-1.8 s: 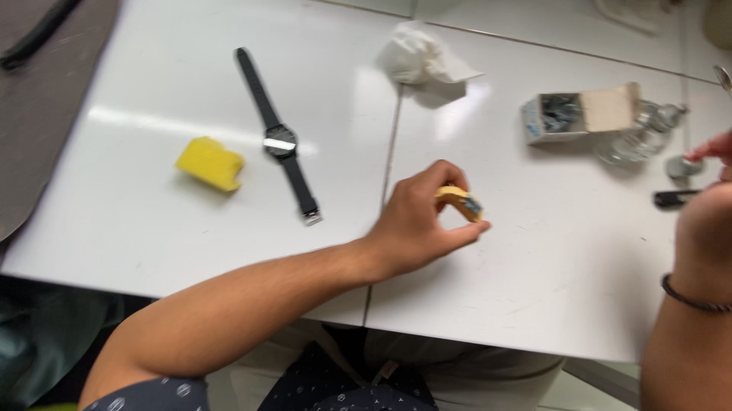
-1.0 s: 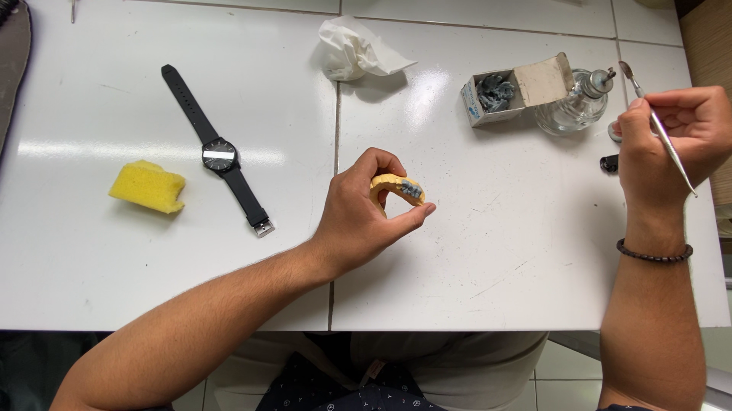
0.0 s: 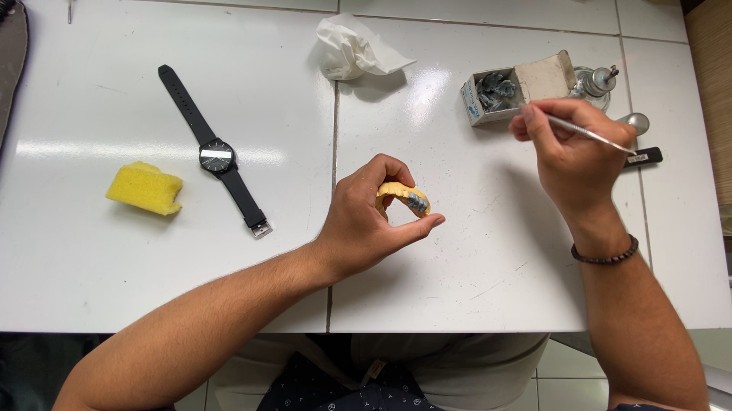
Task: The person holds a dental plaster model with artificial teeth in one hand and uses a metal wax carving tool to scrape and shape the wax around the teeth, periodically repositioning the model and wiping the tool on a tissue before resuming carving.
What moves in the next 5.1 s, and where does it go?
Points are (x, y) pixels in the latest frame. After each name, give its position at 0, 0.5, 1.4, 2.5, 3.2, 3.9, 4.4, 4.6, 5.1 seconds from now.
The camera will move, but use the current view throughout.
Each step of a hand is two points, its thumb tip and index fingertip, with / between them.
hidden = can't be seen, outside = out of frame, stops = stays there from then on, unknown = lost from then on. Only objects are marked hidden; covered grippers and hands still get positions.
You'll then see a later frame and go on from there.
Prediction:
yellow dental plaster model with blue wax teeth: (405, 195) (409, 195) (415, 217) (416, 219) (416, 219) (416, 219) (416, 219) (416, 220) (419, 212)
metal wax carving tool: (568, 126) (560, 114) (540, 225) (538, 230) (538, 231) (544, 230) (545, 234) (545, 233) (551, 209)
left hand: (437, 221)/(408, 188) (441, 221)/(413, 188) (438, 238)/(421, 211) (437, 237)/(423, 211) (437, 236)/(421, 211) (438, 237)/(422, 212) (436, 238)/(423, 212) (437, 240)/(421, 213) (445, 244)/(422, 210)
right hand: (530, 103)/(529, 109) (527, 92)/(524, 104) (480, 226)/(492, 224) (479, 226)/(493, 228) (478, 228)/(491, 231) (482, 226)/(496, 226) (480, 228)/(497, 232) (481, 227)/(498, 230) (503, 198)/(514, 202)

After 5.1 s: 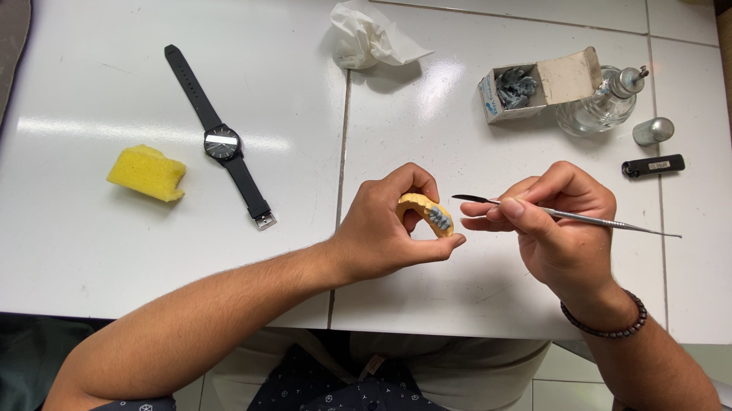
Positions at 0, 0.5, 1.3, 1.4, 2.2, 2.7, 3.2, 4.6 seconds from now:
yellow dental plaster model with blue wax teeth: (428, 210) (429, 208) (429, 206) (429, 206) (430, 208) (430, 208) (430, 207) (412, 215)
metal wax carving tool: (566, 215) (556, 215) (552, 216) (554, 216) (558, 218) (559, 219) (566, 212) (690, 141)
left hand: (453, 245)/(431, 208) (459, 238)/(431, 203) (460, 237)/(431, 202) (461, 237)/(432, 202) (461, 239)/(433, 203) (462, 239)/(433, 203) (463, 240)/(432, 203) (442, 233)/(421, 207)
right hand: (516, 200)/(527, 205) (504, 199)/(516, 206) (499, 204)/(513, 208) (500, 204)/(514, 210) (501, 205)/(514, 209) (501, 203)/(514, 209) (518, 198)/(528, 204) (670, 112)/(675, 115)

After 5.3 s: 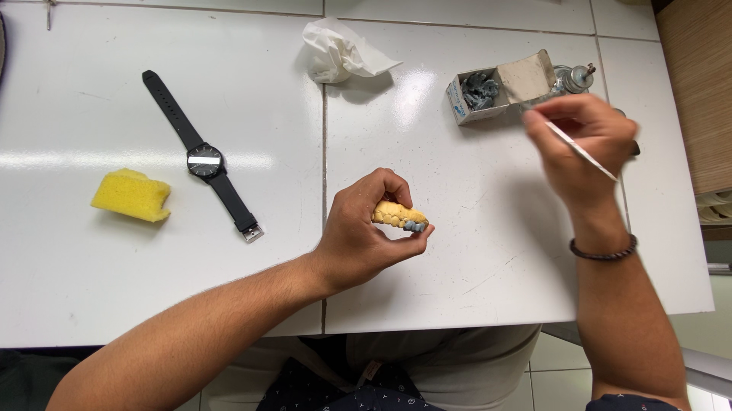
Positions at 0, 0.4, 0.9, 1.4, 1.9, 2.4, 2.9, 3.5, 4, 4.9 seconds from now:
metal wax carving tool: (564, 137) (530, 126) (529, 218) (529, 242) (530, 240) (531, 240) (531, 241) (528, 241) (540, 241) (530, 249)
right hand: (537, 108)/(539, 113) (504, 100)/(507, 103) (488, 212)/(504, 216) (476, 231)/(493, 238) (475, 229)/(489, 236) (476, 231)/(491, 236) (475, 232)/(488, 235) (473, 229)/(488, 236) (485, 224)/(500, 238) (468, 231)/(485, 240)

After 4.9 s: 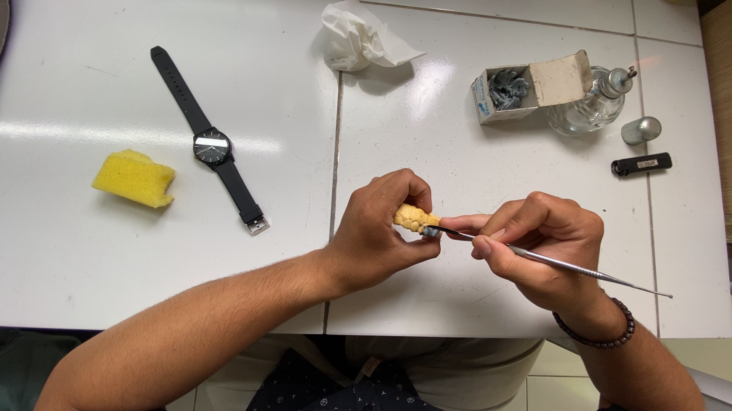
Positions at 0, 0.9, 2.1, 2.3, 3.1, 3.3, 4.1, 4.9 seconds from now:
yellow dental plaster model with blue wax teeth: (416, 219) (411, 196) (407, 190) (407, 197) (399, 179) (409, 181) (417, 182) (436, 217)
metal wax carving tool: (547, 260) (677, 164) (688, 135) (690, 137) (666, 136) (667, 129) (564, 134) (563, 252)
left hand: (438, 239)/(424, 214) (442, 220)/(417, 190) (440, 214)/(414, 185) (441, 219)/(410, 190) (427, 212)/(422, 156) (417, 206)/(428, 149) (438, 212)/(425, 145) (449, 252)/(454, 187)
right hand: (481, 236)/(499, 247) (640, 118)/(649, 121) (669, 104)/(674, 100) (663, 101)/(667, 99) (653, 109)/(658, 106) (656, 103)/(658, 99) (536, 99)/(538, 96) (491, 230)/(510, 234)

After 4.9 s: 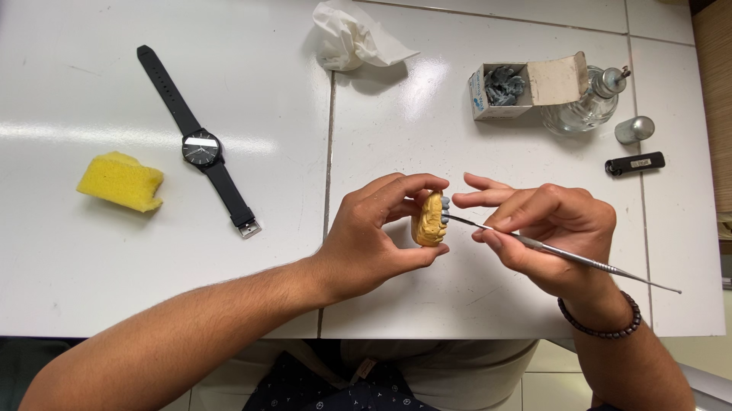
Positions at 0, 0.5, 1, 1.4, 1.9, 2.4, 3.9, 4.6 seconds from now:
metal wax carving tool: (558, 252) (567, 255) (568, 257) (570, 257) (570, 257) (568, 256) (680, 133) (559, 132)
left hand: (445, 253)/(449, 187) (444, 253)/(452, 188) (444, 255)/(453, 190) (445, 254)/(454, 188) (440, 249)/(452, 187) (432, 248)/(454, 184) (434, 236)/(448, 176) (439, 239)/(455, 178)
right hand: (487, 230)/(505, 235) (491, 231)/(508, 240) (490, 231)/(509, 242) (493, 231)/(512, 242) (493, 232)/(512, 245) (490, 231)/(509, 241) (663, 114)/(666, 105) (537, 104)/(536, 105)

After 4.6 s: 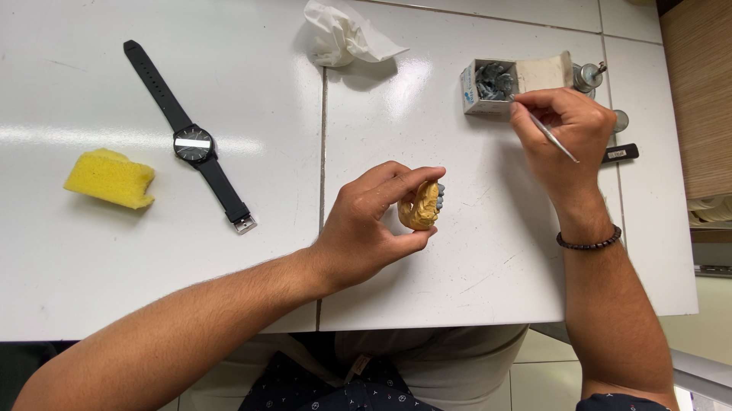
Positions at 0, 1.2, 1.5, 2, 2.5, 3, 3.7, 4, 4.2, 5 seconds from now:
yellow dental plaster model with blue wax teeth: (422, 204) (422, 207) (421, 208) (422, 208) (423, 209) (432, 191) (426, 161) (419, 163) (410, 161) (398, 135)
metal wax carving tool: (541, 127) (552, 245) (551, 245) (552, 248) (558, 248) (636, 171) (677, 130) (717, 121) (723, 117) (629, 186)
left hand: (431, 232)/(445, 171) (423, 236)/(444, 171) (422, 234)/(445, 171) (423, 235)/(446, 172) (425, 236)/(446, 171) (429, 229)/(442, 162) (412, 176)/(422, 137) (403, 162)/(421, 131) (398, 154)/(415, 123) (386, 127)/(397, 101)
right hand: (520, 101)/(519, 102) (480, 211)/(500, 228) (479, 212)/(500, 228) (479, 214)/(501, 233) (487, 212)/(505, 230) (598, 120)/(617, 132) (673, 85)/(677, 95) (723, 66)/(726, 74) outside (622, 188)/(616, 170)

